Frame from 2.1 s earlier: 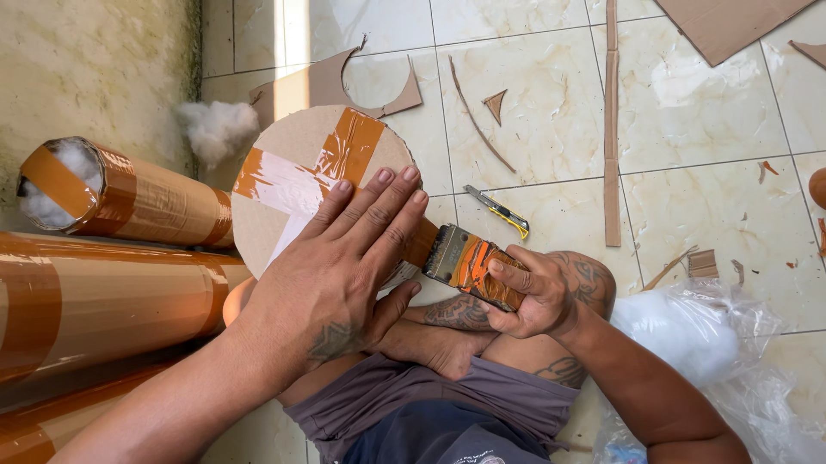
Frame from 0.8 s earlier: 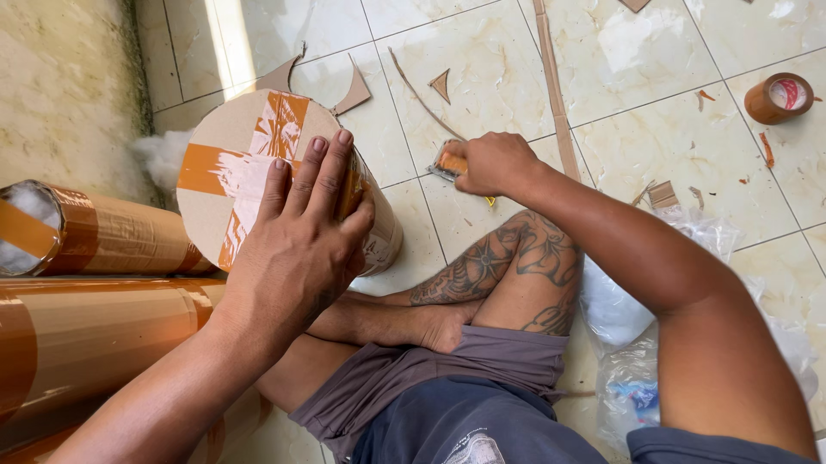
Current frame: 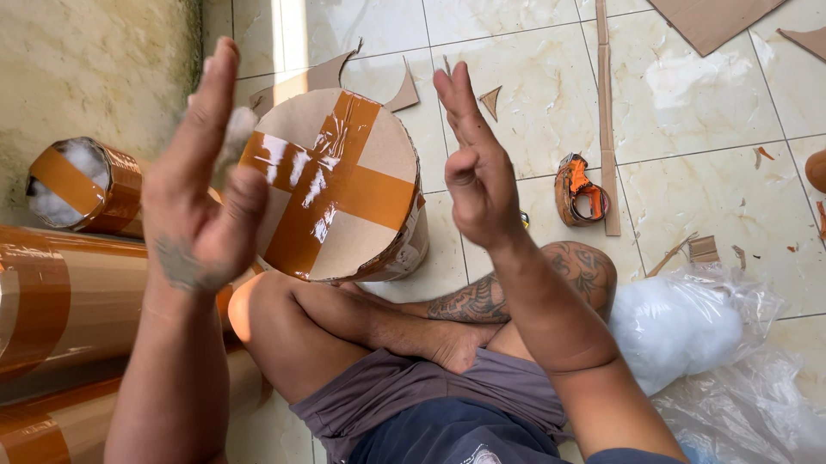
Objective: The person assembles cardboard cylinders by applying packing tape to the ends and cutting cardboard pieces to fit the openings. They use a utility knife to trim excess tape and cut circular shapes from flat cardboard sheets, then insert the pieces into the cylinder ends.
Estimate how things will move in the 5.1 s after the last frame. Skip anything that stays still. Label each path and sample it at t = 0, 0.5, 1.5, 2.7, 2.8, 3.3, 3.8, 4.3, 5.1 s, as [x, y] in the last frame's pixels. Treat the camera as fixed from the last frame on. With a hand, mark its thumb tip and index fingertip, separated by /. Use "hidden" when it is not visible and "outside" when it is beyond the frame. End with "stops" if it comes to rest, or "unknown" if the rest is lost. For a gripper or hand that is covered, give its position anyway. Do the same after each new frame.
taped cardboard cylinder with round cap: [336, 188] [322, 185] [329, 156] [345, 170] [345, 170] [343, 157] [360, 150] [345, 149] [360, 194]
left hand: [276, 182]/[242, 65] [198, 120]/[274, 93] [236, 181]/[234, 128] [140, 208]/[186, 131] [108, 167]/[155, 86] [238, 223]/[238, 134] [295, 208]/[258, 119] [332, 222]/[242, 104] [309, 146]/[280, 104]
right hand: [455, 161]/[465, 74] [454, 203]/[435, 88] [464, 133]/[435, 26] [490, 146]/[456, 37] [507, 131]/[465, 26] [428, 74]/[395, 4] [445, 185]/[443, 109] [386, 180]/[422, 63] [418, 63]/[394, 28]

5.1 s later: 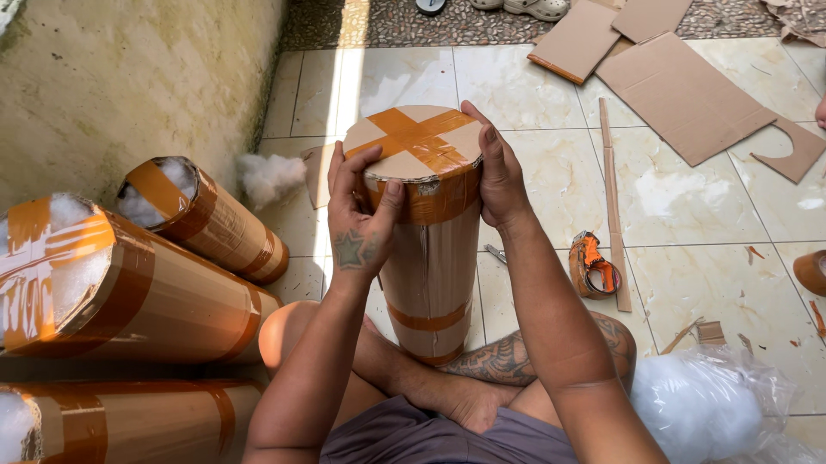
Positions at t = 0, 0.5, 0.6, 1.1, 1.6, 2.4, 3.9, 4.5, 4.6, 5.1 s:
taped cardboard cylinder with round cap: [421, 229] [419, 215] [415, 212] [408, 205] [410, 209] [413, 220] [418, 209] [416, 213] [416, 212] [426, 213]
yellow utility knife: [496, 254] [496, 254] [496, 254] [513, 259] [514, 248] [511, 217] [467, 167] [463, 148] [465, 155] [473, 142]
left hand: [398, 179]/[378, 146] [374, 135]/[379, 118] [366, 129]/[371, 114] [360, 92]/[350, 103] [331, 91]/[364, 95] [398, 129]/[393, 100] [424, 135]/[420, 125] [412, 142]/[412, 132] [415, 141]/[413, 130] [420, 145]/[417, 137]
right hand: [494, 129]/[464, 106] [474, 148]/[470, 135] [473, 192]/[485, 178] [513, 275]/[527, 263] [501, 256]/[520, 249] [503, 233]/[502, 211] [455, 212]/[457, 177] [460, 200]/[455, 161] [461, 202]/[456, 162] [471, 201]/[464, 159]

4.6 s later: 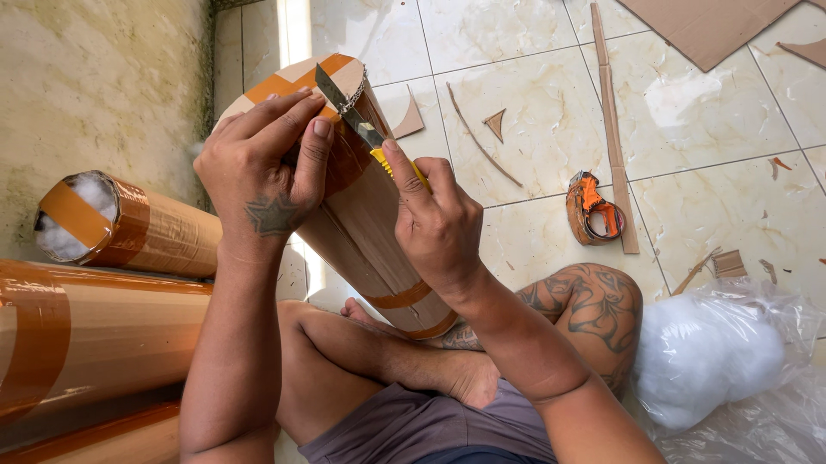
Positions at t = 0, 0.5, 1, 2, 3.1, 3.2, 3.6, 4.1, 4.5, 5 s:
taped cardboard cylinder with round cap: [351, 200] [363, 200] [356, 204] [358, 209] [377, 215] [370, 216] [356, 205] [351, 202] [359, 189] [383, 192]
yellow utility knife: [369, 133] [370, 113] [376, 127] [437, 107] [493, 131] [492, 137] [467, 140] [405, 188] [437, 143] [524, 119]
left hand: [323, 115]/[320, 100] [331, 120]/[326, 109] [317, 127]/[316, 115] [309, 147]/[304, 124] [319, 178]/[295, 107] [316, 165]/[290, 106] [337, 166]/[283, 145] [381, 191]/[367, 170] [395, 206]/[383, 186] [352, 198]/[287, 138]
right hand: [407, 177]/[384, 133] [419, 173]/[394, 126] [425, 176]/[396, 127] [437, 136]/[435, 94] [491, 153]/[474, 152] [488, 165]/[475, 160] [456, 173]/[459, 146] [410, 223]/[398, 197] [400, 204]/[420, 156] [490, 142]/[497, 130]

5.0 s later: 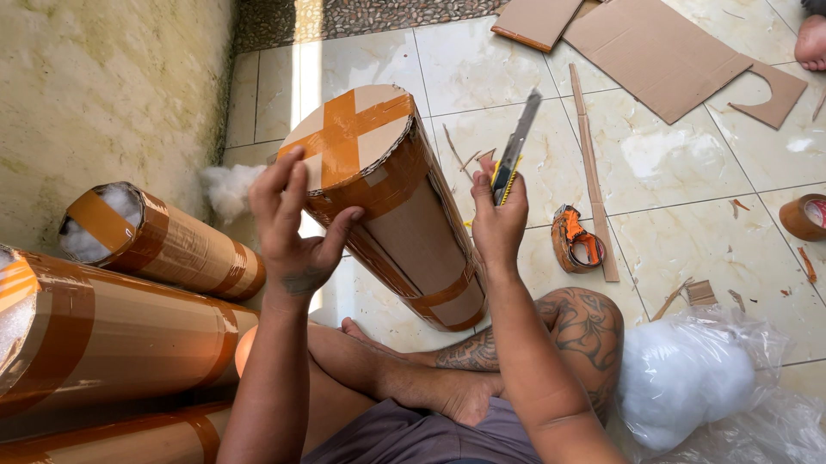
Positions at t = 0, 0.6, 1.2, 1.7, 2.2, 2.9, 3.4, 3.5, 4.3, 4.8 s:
taped cardboard cylinder with round cap: [391, 206] [380, 219] [371, 214] [361, 221] [363, 217] [367, 220] [370, 224] [368, 227] [371, 228] [379, 237]
yellow utility knife: [511, 155] [458, 179] [445, 164] [404, 168] [408, 157] [412, 177] [407, 167] [415, 189] [430, 218] [405, 118]
left hand: [364, 211]/[314, 156] [370, 196]/[302, 158] [316, 158]/[315, 121] [345, 109]/[349, 97] [376, 113]/[376, 133] [372, 118]/[379, 130] [393, 115]/[392, 130] [393, 114]/[388, 129] [397, 114]/[377, 138] [406, 114]/[408, 105]
right hand: [482, 173]/[488, 163] [446, 200]/[448, 193] [452, 187]/[444, 160] [416, 186]/[408, 151] [422, 176]/[413, 144] [424, 190]/[411, 157] [427, 200]/[416, 165] [427, 205]/[415, 172] [449, 238]/[442, 197] [400, 161]/[408, 127]

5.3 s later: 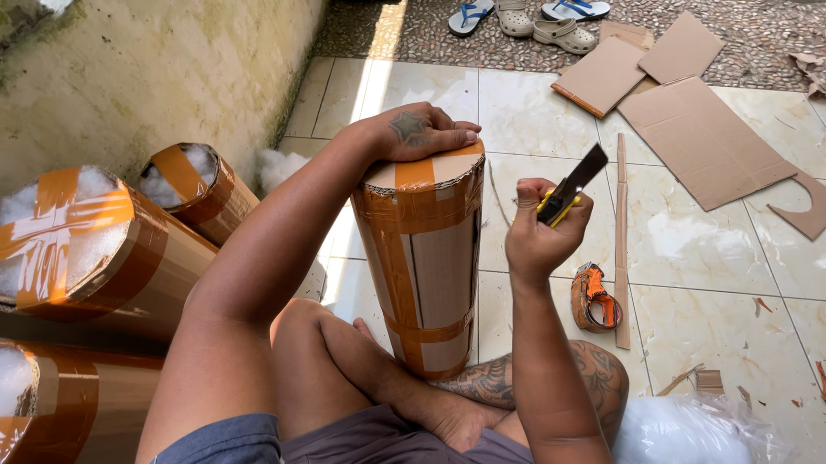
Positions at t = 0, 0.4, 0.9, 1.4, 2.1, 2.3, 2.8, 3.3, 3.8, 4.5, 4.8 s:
taped cardboard cylinder with round cap: [421, 251] [421, 247] [424, 242] [425, 233] [453, 263] [460, 282] [441, 275] [466, 282] stops
yellow utility knife: [568, 189] [518, 297] [549, 298] stops
left hand: [476, 139]/[453, 154] [459, 115]/[463, 90] [342, 120]/[370, 105] [373, 268]/[392, 277] [376, 315]/[393, 227] [399, 336]/[388, 220] [381, 268]/[392, 202] [450, 285]/[435, 204] [453, 273]/[438, 209] [454, 265]/[440, 215] [453, 264]/[443, 223]
right hand: [519, 180]/[542, 188] [498, 303]/[522, 312] [486, 261]/[483, 230] [464, 303]/[472, 268] [548, 247]/[486, 251] [573, 261]/[493, 262] [549, 297]/[510, 304] [489, 316]/[491, 196] [483, 296]/[491, 203] [486, 295]/[491, 211] [485, 291]/[490, 212]

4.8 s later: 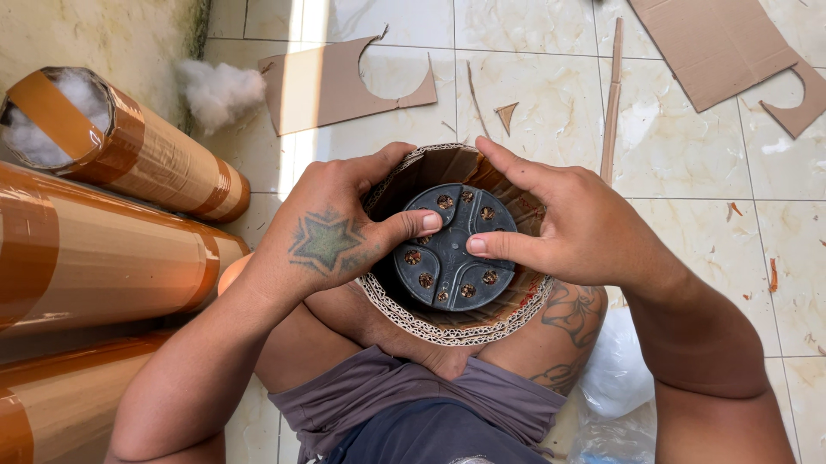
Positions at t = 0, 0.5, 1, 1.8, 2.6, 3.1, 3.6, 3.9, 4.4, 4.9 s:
taped cardboard cylinder with round cap: [453, 244] [447, 233] [432, 210] [439, 232] [445, 231] [430, 238] [408, 227] [429, 212] stops
orange tape dispenser: [585, 216] [585, 216] [585, 216] [585, 216] [585, 216] [585, 216] [585, 216] [572, 207] [589, 193] [644, 114]
left hand: [440, 224]/[423, 166] [409, 335]/[321, 189] [349, 155]/[384, 106] [432, 304]/[391, 178] [414, 292]/[371, 166] [415, 361]/[326, 239] [332, 297]/[290, 184] [422, 363]/[377, 289] [370, 315]/[314, 239] [327, 186]/[299, 123]
right hand: [478, 250]/[480, 146] [547, 241]/[497, 118] [478, 357]/[533, 185] [456, 350]/[456, 245] [546, 322]/[546, 183] [506, 217]/[501, 190] [490, 238]/[506, 215] [547, 225]/[575, 226] [574, 202]/[586, 208] [604, 192]/[623, 145]

